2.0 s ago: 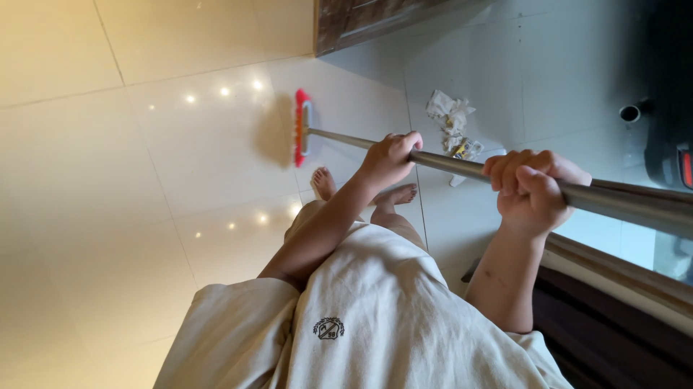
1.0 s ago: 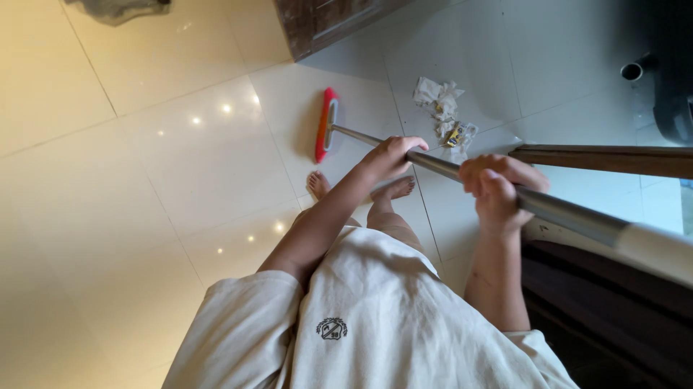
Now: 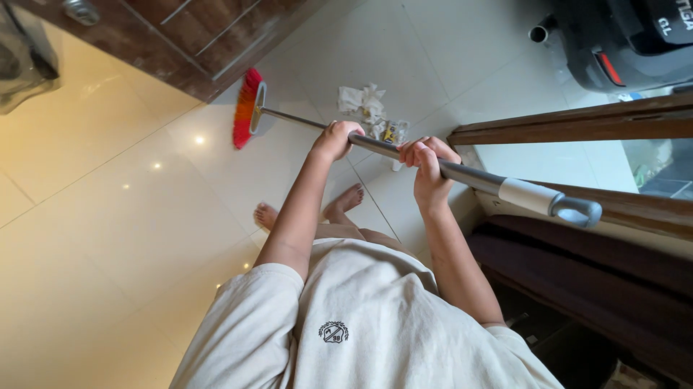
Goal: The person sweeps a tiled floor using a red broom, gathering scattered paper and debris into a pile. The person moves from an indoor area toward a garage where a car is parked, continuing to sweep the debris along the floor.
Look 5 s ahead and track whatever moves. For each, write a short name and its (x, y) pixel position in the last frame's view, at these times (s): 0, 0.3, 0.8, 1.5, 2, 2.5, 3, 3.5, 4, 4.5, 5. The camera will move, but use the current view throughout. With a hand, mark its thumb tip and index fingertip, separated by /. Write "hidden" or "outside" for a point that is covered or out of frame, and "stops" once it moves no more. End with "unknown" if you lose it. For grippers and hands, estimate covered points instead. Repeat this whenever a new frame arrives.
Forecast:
red broom with grey handle: (370, 144) (421, 150) (443, 163) (481, 164) (473, 153) (466, 156) (445, 173) (413, 185) (370, 216) (388, 215) (413, 222)
left hand: (345, 140)/(364, 137) (393, 149)/(414, 145) (417, 164)/(428, 156) (453, 161)/(457, 159) (458, 137)/(457, 143) (451, 143)/(449, 149) (430, 159)/(424, 166) (399, 173)/(393, 178) (352, 209)/(353, 211) (391, 203)/(395, 203) (403, 209)/(396, 212)
right hand: (416, 145)/(413, 168) (482, 154)/(476, 176) (534, 165)/(532, 187) (595, 194)/(586, 212) (541, 193)/(542, 207) (531, 192)/(531, 204) (529, 208)/(527, 218) (473, 226)/(478, 237) (408, 235)/(417, 252) (398, 263)/(407, 277) (450, 240)/(450, 266)

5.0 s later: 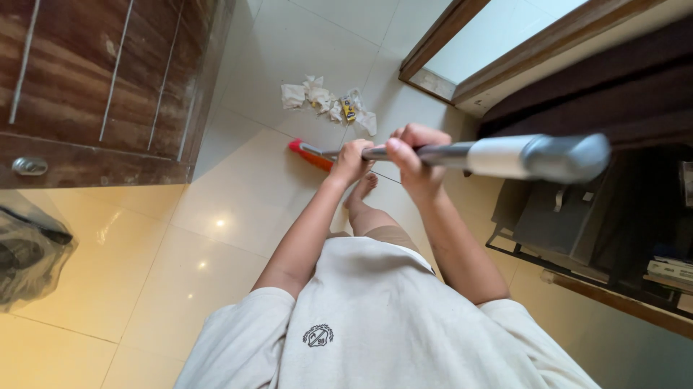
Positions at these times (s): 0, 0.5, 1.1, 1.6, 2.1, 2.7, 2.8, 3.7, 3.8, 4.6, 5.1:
red broom with grey handle: (376, 152) (409, 108) (432, 72) (496, 54) (462, 35) outside (466, 4) (544, 42) (569, 53) (567, 60) (605, 49)
left hand: (374, 153)/(371, 158) (397, 118)/(391, 120) (409, 91)/(413, 84) (462, 84)/(463, 85) (441, 46)/(433, 56) (455, 33)/(448, 37) (446, 37)/(440, 40) (508, 80)/(506, 77) (530, 90)/(530, 86) (536, 71)/(523, 78) (567, 71)/(559, 72)
right hand: (386, 138)/(407, 160) (435, 91)/(458, 115) (471, 48)/(489, 71) outside/(585, 14) (514, 7)/(510, 29) outside outside outside/(647, 6) outside/(678, 14) (683, 43)/(672, 57) outside

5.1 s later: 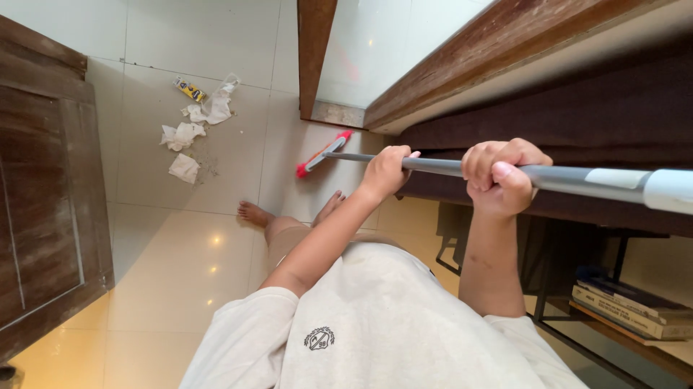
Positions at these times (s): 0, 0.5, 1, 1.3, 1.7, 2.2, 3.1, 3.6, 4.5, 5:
red broom with grey handle: (422, 164) (375, 163) (340, 161) (288, 156) (276, 148) (209, 138) (169, 156) (140, 195) (103, 191) (56, 127)
left hand: (412, 160)/(404, 163) (371, 150)/(360, 159) (342, 152)/(333, 160) (296, 140)/(287, 152) (303, 139)/(290, 150) (234, 120)/(226, 132) (206, 140)/(191, 149) (193, 191)/(185, 198) (161, 174)/(160, 171) (128, 122)/(126, 121)
right hand: (496, 168)/(498, 180) (446, 177)/(448, 186) (368, 173)/(378, 185) (305, 177)/(317, 188) (262, 157)/(290, 173) (187, 165)/(214, 179) (137, 176)/(174, 185) (58, 201)/(109, 198) outside/(44, 221) outside

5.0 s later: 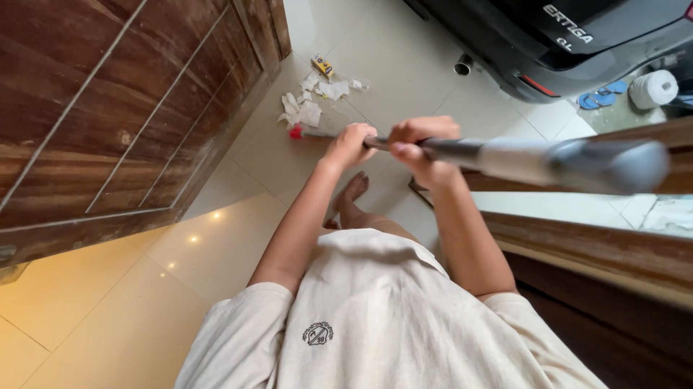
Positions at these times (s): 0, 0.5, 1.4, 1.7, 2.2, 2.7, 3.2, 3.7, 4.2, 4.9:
red broom with grey handle: (377, 143) (375, 99) (370, 62) (373, 32) (345, 20) outside outside outside (416, 11) (458, 4)
left hand: (372, 146)/(371, 145) (378, 113)/(375, 113) (365, 81)/(356, 91) (372, 47)/(360, 61) (337, 54)/(331, 63) (363, 1)/(351, 10) (374, 18)/(359, 31) (395, 20)/(384, 18) (404, 46)/(399, 46) (437, 40)/(428, 41)
right hand: (385, 139)/(409, 158) (381, 83)/(405, 100) outside/(415, 26) outside/(420, 9) outside outside outside outside outside outside

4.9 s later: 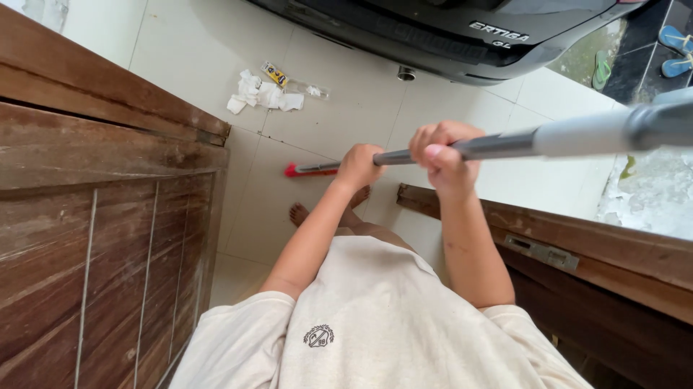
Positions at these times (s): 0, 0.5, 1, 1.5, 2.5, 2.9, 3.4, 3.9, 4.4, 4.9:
red broom with grey handle: (392, 158) (393, 129) (471, 128) (452, 106) (389, 36) (347, 24) outside outside (273, 27) (278, 34)
left hand: (380, 158)/(373, 167) (381, 123)/(371, 135) (445, 138)/(438, 139) (422, 112)/(424, 112) (383, 48)/(370, 64) (353, 40)/(343, 58) (351, 18)/(339, 38) (326, 29)/(317, 35) (279, 34)/(280, 50) (284, 37)/(286, 55)
right hand: (422, 145)/(437, 163) (438, 129)/(442, 143) (533, 123)/(539, 139) (534, 116)/(525, 127) (448, 10)/(454, 33) outside outside outside outside/(295, 0) outside

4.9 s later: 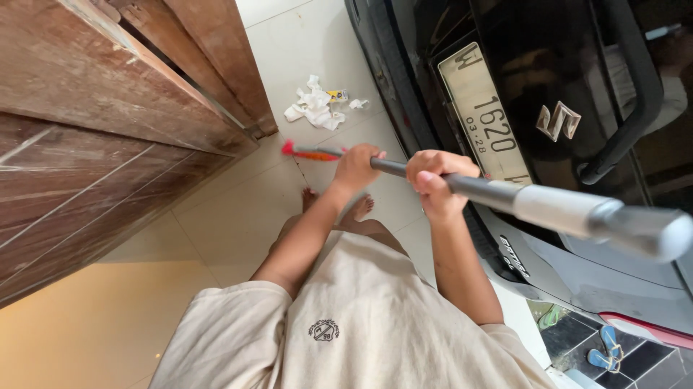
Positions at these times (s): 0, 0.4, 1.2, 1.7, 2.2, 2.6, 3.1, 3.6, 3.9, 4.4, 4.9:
red broom with grey handle: (388, 166) (380, 151) (400, 158) (352, 154) (349, 141) (393, 135) (382, 116) (443, 66) (436, 38) (422, 8) outside
left hand: (384, 152)/(374, 162) (384, 134)/(371, 140) (394, 148)/(382, 159) (350, 139)/(344, 150) (359, 125)/(350, 136) (393, 126)/(377, 135) (384, 107)/(370, 114) (435, 79)/(417, 90) (422, 49)/(407, 61) (409, 12)/(397, 23) outside/(402, 12)
right hand: (415, 168)/(429, 187) (400, 179)/(410, 196) (447, 156)/(457, 177) (362, 154)/(374, 178) (339, 166)/(354, 185) (420, 131)/(432, 155) (399, 127)/(409, 147) (492, 16)/(500, 46) outside/(495, 23) outside/(473, 8) outside

